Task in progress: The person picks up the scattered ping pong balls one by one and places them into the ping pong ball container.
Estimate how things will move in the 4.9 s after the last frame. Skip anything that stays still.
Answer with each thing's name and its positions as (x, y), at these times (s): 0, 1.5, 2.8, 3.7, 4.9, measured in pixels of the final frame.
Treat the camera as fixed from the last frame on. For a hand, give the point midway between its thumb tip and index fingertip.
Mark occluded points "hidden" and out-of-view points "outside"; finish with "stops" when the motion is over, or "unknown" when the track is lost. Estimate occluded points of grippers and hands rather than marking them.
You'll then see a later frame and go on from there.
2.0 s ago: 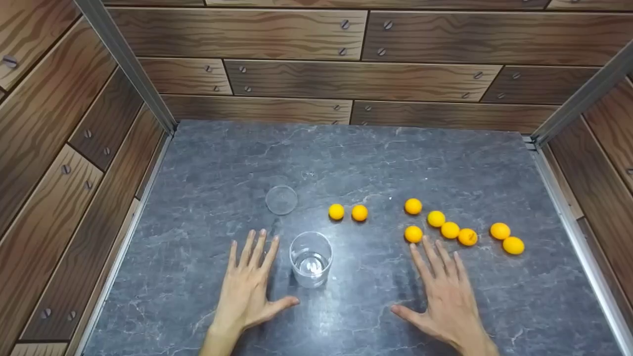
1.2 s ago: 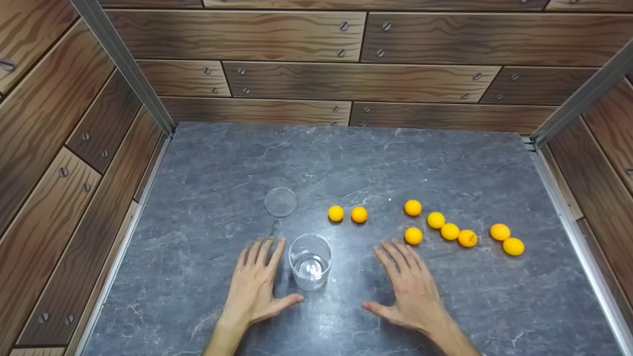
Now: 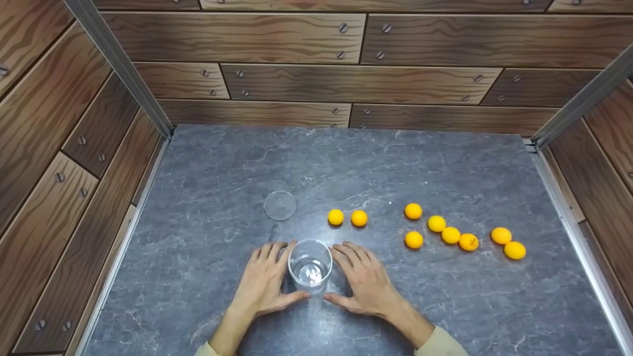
clear plastic container: (311, 266) (333, 267) (356, 264) stops
left hand: (313, 270) (334, 273) (356, 270) stops
right hand: (336, 274) (354, 275) (375, 272) (379, 272) (422, 246)

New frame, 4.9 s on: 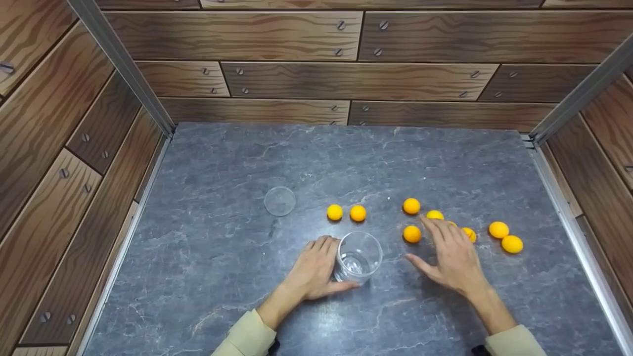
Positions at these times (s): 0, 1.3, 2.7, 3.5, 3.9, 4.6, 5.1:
orange ping pong ball: (411, 233) (411, 234) (408, 228) (399, 232) (393, 235) (376, 243) (364, 248)
right hand: (419, 240) (417, 237) (413, 232) (405, 236) (398, 238) (383, 247) (369, 252)

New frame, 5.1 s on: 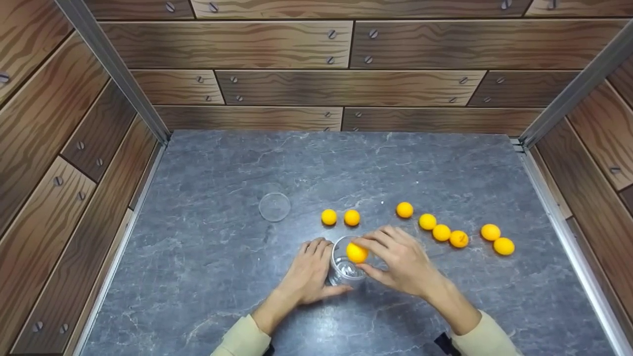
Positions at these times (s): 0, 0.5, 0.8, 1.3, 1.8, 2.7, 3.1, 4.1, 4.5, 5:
orange ping pong ball: (357, 252) (353, 252) (350, 252) (339, 276) stops
right hand: (363, 256) (359, 256) (357, 257) (358, 256) (363, 256) (395, 234) (404, 225) (409, 216) stops

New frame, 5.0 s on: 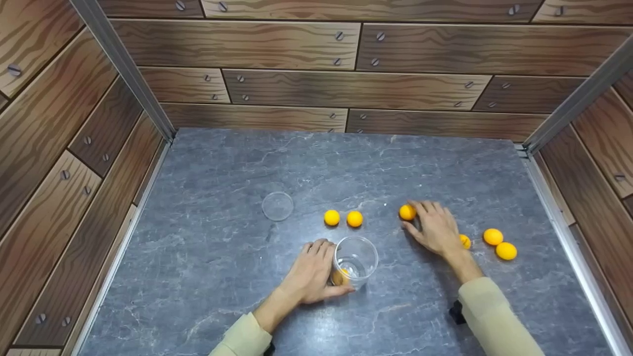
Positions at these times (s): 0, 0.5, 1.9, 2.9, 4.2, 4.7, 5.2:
orange ping pong ball: (408, 212) (406, 213) (401, 210) (386, 215) (364, 243) (355, 251) (352, 252)
right hand: (413, 216) (411, 217) (405, 215) (391, 219) (368, 247) (360, 256) (357, 256)

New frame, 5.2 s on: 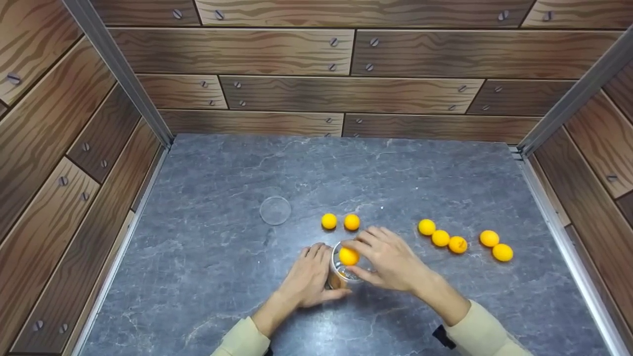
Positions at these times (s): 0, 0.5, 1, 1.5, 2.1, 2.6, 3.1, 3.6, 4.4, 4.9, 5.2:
right hand: (353, 259) (351, 259) (355, 260) (364, 260) (380, 255) (398, 252) (414, 241) (423, 236) (427, 229) stops

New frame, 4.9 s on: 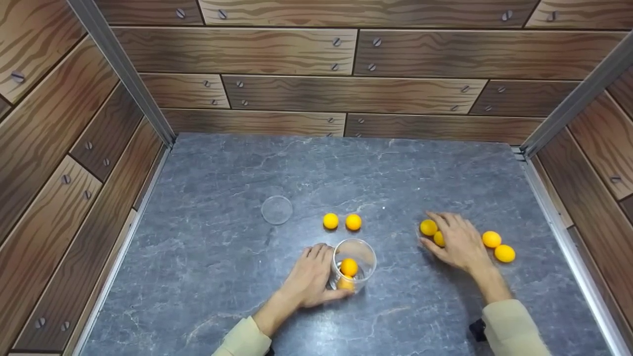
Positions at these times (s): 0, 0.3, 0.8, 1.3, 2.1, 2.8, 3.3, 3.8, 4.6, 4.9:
orange ping pong ball: (428, 227) (427, 227) (427, 228) (426, 228) (420, 226) (417, 224) (409, 220) (397, 222) (386, 229) (382, 233)
right hand: (430, 229) (430, 230) (429, 230) (428, 231) (424, 229) (421, 228) (411, 224) (399, 226) (388, 233) (384, 237)

